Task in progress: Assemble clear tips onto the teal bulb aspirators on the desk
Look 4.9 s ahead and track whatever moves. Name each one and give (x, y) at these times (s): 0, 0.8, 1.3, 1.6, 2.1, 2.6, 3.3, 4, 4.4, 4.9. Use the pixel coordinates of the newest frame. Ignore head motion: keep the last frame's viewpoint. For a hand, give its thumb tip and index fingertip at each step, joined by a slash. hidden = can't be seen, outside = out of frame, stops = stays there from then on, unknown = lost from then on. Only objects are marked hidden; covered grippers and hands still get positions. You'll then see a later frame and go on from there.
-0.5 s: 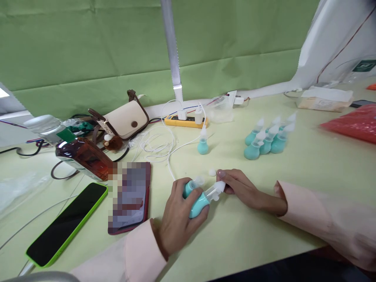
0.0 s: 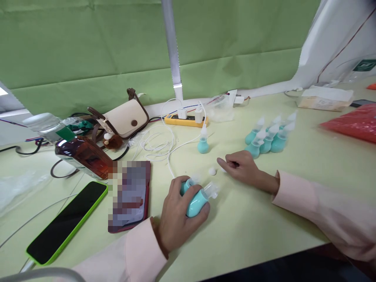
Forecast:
teal bulb: (197, 204) (204, 215) (209, 213) (211, 214) (205, 213) (205, 213) (212, 228) (206, 227) (209, 230) (212, 235)
teal bulb: (187, 186) (196, 194) (199, 194) (201, 195) (195, 193) (195, 192) (202, 199) (203, 201) (206, 205) (210, 210)
clear plastic connector tube: (211, 190) (222, 206) (223, 204) (222, 203) (234, 153) (229, 153) (221, 153) stops
clear plastic connector tube: (197, 179) (207, 190) (209, 191) (211, 192) (205, 191) (205, 190) (217, 203) (220, 198) stops
small white nozzle tip: (220, 179) (221, 170) stops
left hand: (203, 202)/(203, 191) (213, 214)/(213, 203) (211, 212)/(213, 207) (203, 209)/(214, 203) (211, 215)/(210, 206) (210, 213)/(211, 206) (213, 229)/(218, 219) (206, 227)/(213, 224) (212, 230)/(211, 225) (213, 232)/(208, 234)
right hand: (219, 162)/(237, 170) (214, 211)/(221, 209) (215, 204)/(226, 212) (215, 198)/(230, 208) (225, 153)/(235, 159) (221, 154)/(227, 150) (215, 212)/(217, 205) (218, 207)/(217, 201) (214, 204)/(226, 205) (214, 195)/(229, 206)

